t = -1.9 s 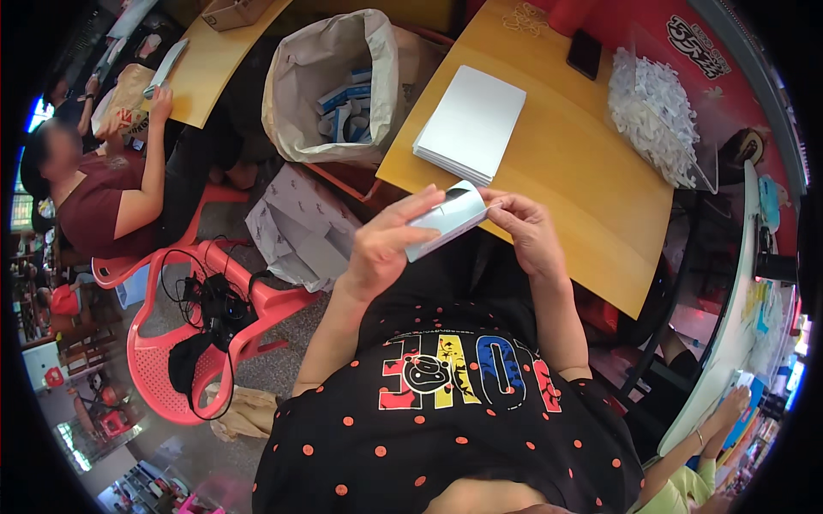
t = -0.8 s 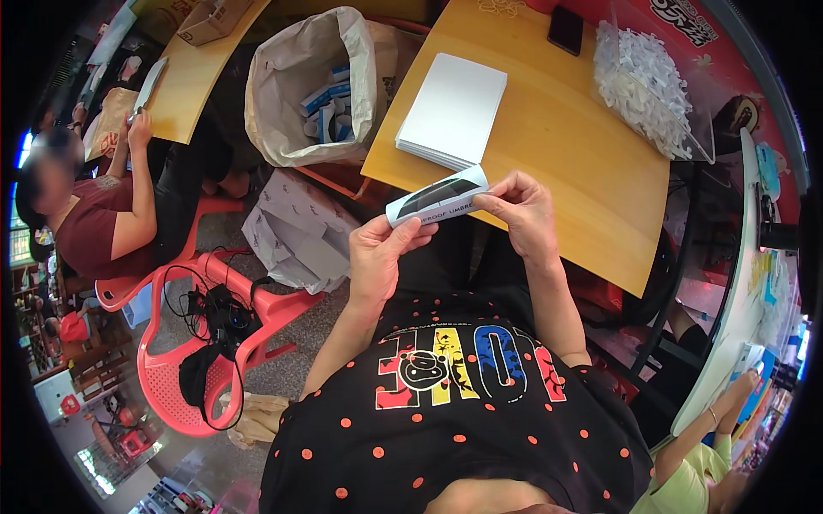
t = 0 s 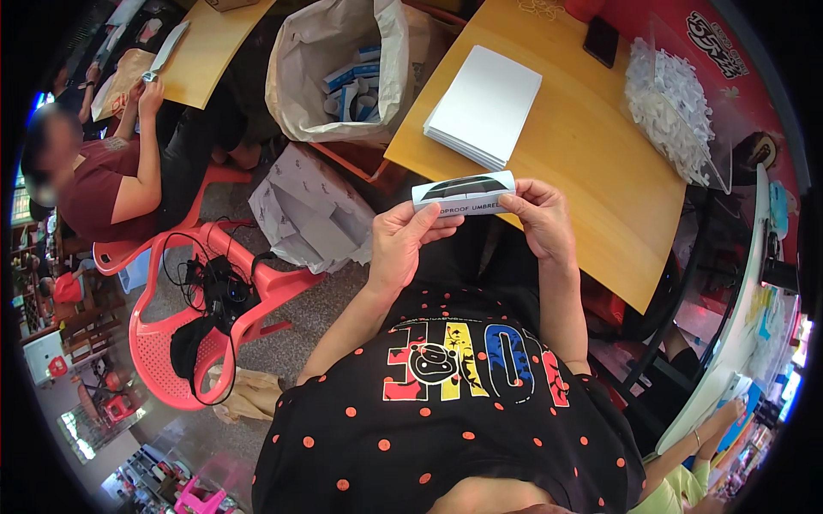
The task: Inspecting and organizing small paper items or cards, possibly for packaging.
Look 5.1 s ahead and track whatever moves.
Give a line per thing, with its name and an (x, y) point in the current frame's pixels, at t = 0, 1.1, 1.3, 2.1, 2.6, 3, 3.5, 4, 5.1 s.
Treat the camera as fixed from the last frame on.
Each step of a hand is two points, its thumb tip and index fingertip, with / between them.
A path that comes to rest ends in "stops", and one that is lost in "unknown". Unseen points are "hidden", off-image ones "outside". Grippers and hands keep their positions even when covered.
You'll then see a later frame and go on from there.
umbrella-printed paper card: (463, 195) (465, 195) (467, 195) (452, 193) (454, 184) (452, 184) (449, 185) (449, 180) (449, 188)
right hand: (502, 196)/(502, 190) (495, 201)/(484, 195) (497, 200)/(487, 194) (501, 211)/(504, 206) (498, 206)/(501, 200) (498, 204)/(504, 201) (498, 201)/(507, 201) (501, 193)/(506, 189) (501, 194)/(496, 194)

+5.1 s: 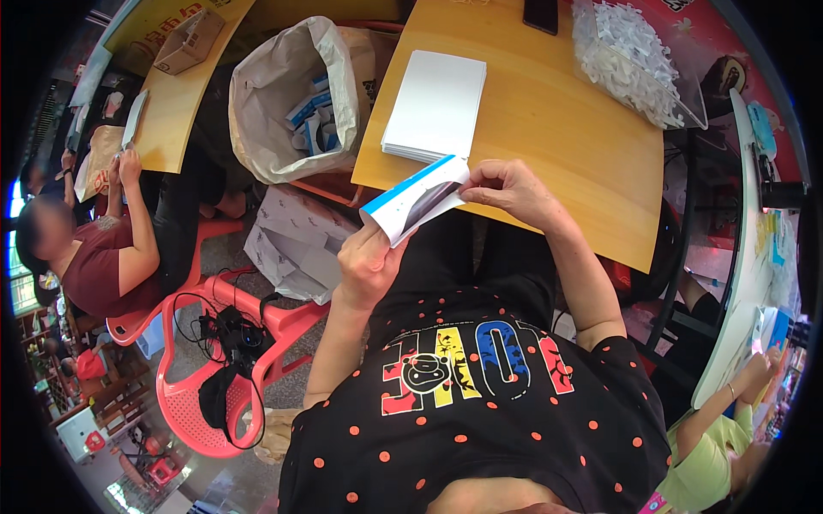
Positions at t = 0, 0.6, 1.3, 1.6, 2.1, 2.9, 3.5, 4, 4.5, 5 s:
umbrella-printed paper card: (414, 199) (403, 200) (410, 205) (403, 203) (411, 206) (410, 184) (417, 178) (427, 186) (431, 186) (435, 208)
left hand: (411, 226)/(407, 214) (399, 228)/(397, 217) (399, 233)/(398, 219) (397, 230)/(394, 219) (401, 235)/(399, 222) (380, 202)/(389, 192) (391, 190)/(403, 184) (404, 196)/(413, 189) (430, 193)/(419, 186) (392, 225)/(402, 230)
right hand: (466, 192)/(463, 192) (471, 189)/(472, 193) (460, 199)/(466, 206) (466, 191)/(465, 192) (459, 200)/(464, 206) (688, 54)/(691, 47) (470, 182)/(476, 179) (464, 184)/(458, 178) (454, 190)/(449, 184) (469, 207)/(474, 215)

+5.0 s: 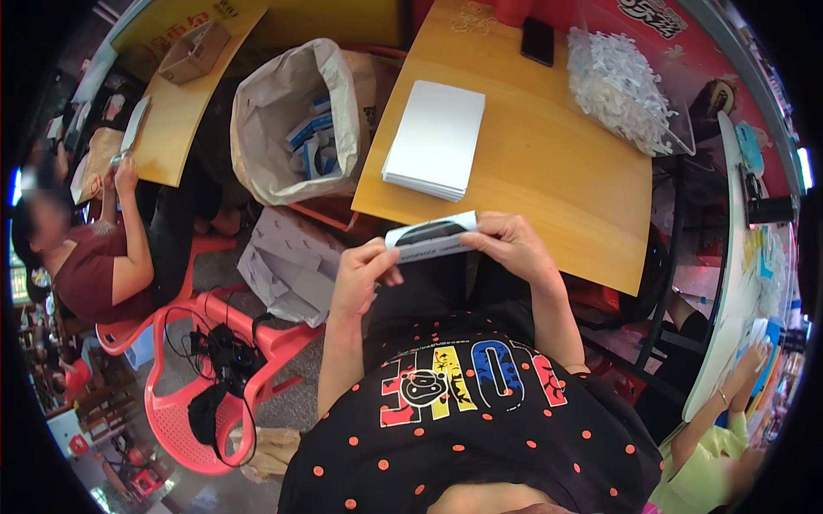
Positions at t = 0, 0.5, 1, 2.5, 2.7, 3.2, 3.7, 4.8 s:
umbrella-printed paper card: (432, 236) (383, 217) hidden hidden hidden hidden hidden hidden
umbrella-printed paper card: (436, 135) (436, 135) (436, 135) (447, 241) (452, 212) (458, 232) (454, 233) (449, 236)
left hand: (390, 252)/(399, 257) (329, 233)/(335, 239) (345, 227)/(349, 215) (416, 257)/(445, 254) (400, 237)/(410, 217) (433, 255)/(444, 245) (437, 259)/(441, 250) (422, 249)/(436, 241)
right hand: (466, 236)/(470, 244) (454, 189)/(449, 208) (457, 195)/(458, 165) (492, 226)/(485, 228) (504, 218)/(500, 217) (503, 223)/(509, 227) (494, 225)/(499, 225) (487, 234)/(482, 230)

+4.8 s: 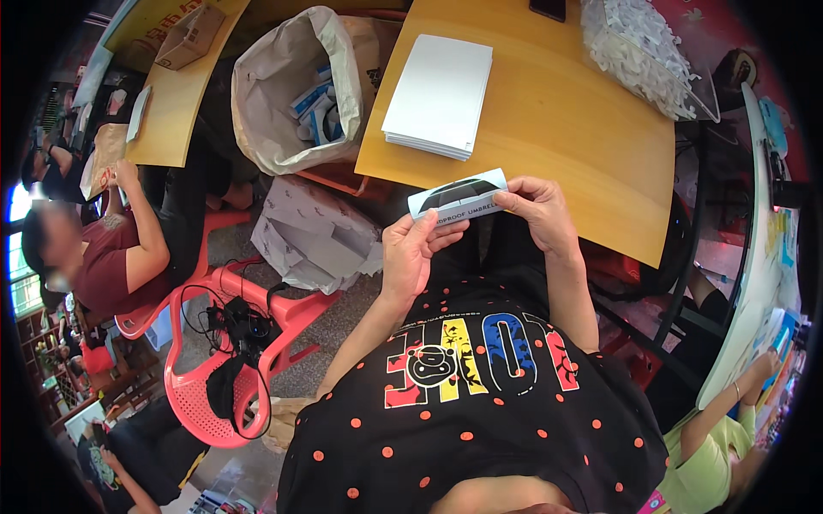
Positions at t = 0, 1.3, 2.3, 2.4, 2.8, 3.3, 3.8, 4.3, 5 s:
umbrella-printed paper card: (458, 198) (458, 196) (441, 173) (445, 169) (439, 172) (441, 176) stops
white adhesive backing strip: hidden hidden hidden hidden hidden hidden hidden (481, 191) (407, 308)
left hand: (428, 212)/(444, 204) (438, 206)/(448, 204) (437, 199)/(438, 185) (439, 196)/(440, 180) (436, 196)/(435, 182) (436, 200)/(436, 183) (436, 206)/(433, 188) (438, 212)/(434, 194) (438, 203)/(434, 187)
right hand: (498, 196)/(493, 191) (488, 196)/(478, 195) (491, 193)/(494, 185) (492, 191)/(495, 182) (489, 190)/(495, 187) (493, 191)/(499, 184) (497, 192)/(495, 194) (498, 194)/(504, 203) (457, 302)/(443, 301)

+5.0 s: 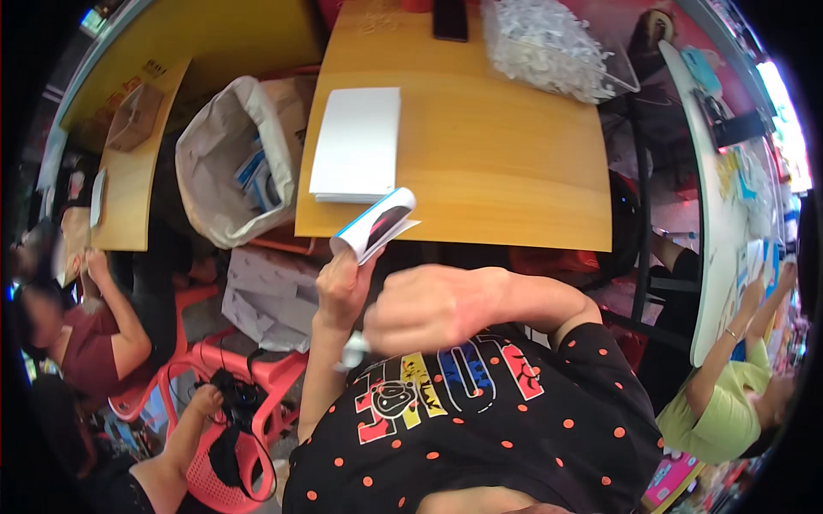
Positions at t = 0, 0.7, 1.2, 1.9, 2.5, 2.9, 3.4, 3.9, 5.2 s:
umbrella-printed paper card: (375, 225) (351, 211) (364, 211) (373, 214) (369, 245) (210, 161) hidden hidden hidden
umbrella-printed paper card: (356, 141) (356, 141) (356, 141) (356, 141) (356, 141) (356, 141) (353, 136) (369, 249) (378, 233)
left hand: (372, 249)/(365, 235) (324, 220)/(338, 214) (341, 223)/(353, 216) (372, 220)/(362, 213) (339, 264)/(340, 270) (231, 239)/(231, 221) (301, 243)/(325, 238) (340, 250)/(339, 227) (358, 263)/(363, 248)
right hand: (397, 336)/(382, 337) (430, 175)/(431, 167) (416, 196)/(417, 195) (396, 213)/(389, 207) (400, 231)/(420, 240) (374, 190)/(372, 157) (386, 184)/(378, 176) (420, 237)/(420, 237) (414, 220)/(426, 217)

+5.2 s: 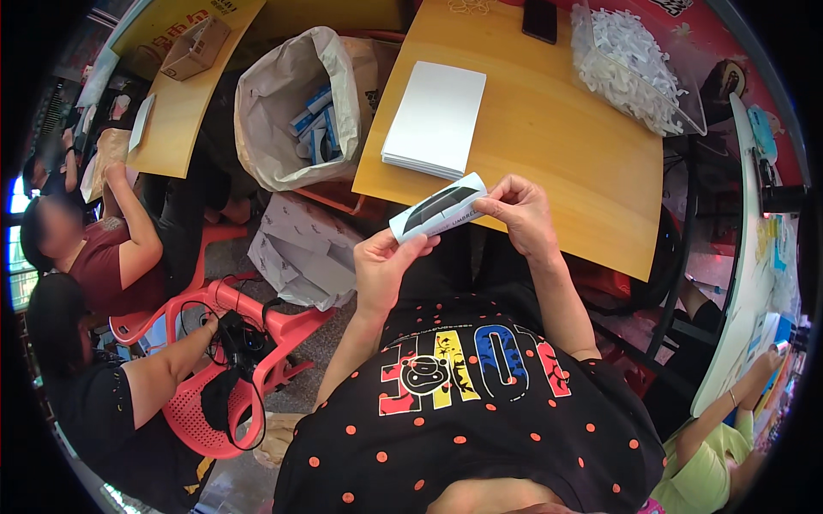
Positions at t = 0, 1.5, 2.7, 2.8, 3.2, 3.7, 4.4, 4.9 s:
umbrella-printed paper card: (438, 208) (440, 213) (437, 215) (435, 214) (423, 211) (426, 198) (426, 198) (422, 204)
right hand: (478, 203)/(491, 203) (479, 203)/(478, 206) (474, 207)/(466, 207) (473, 208)/(465, 206) (476, 214)/(472, 208) stops

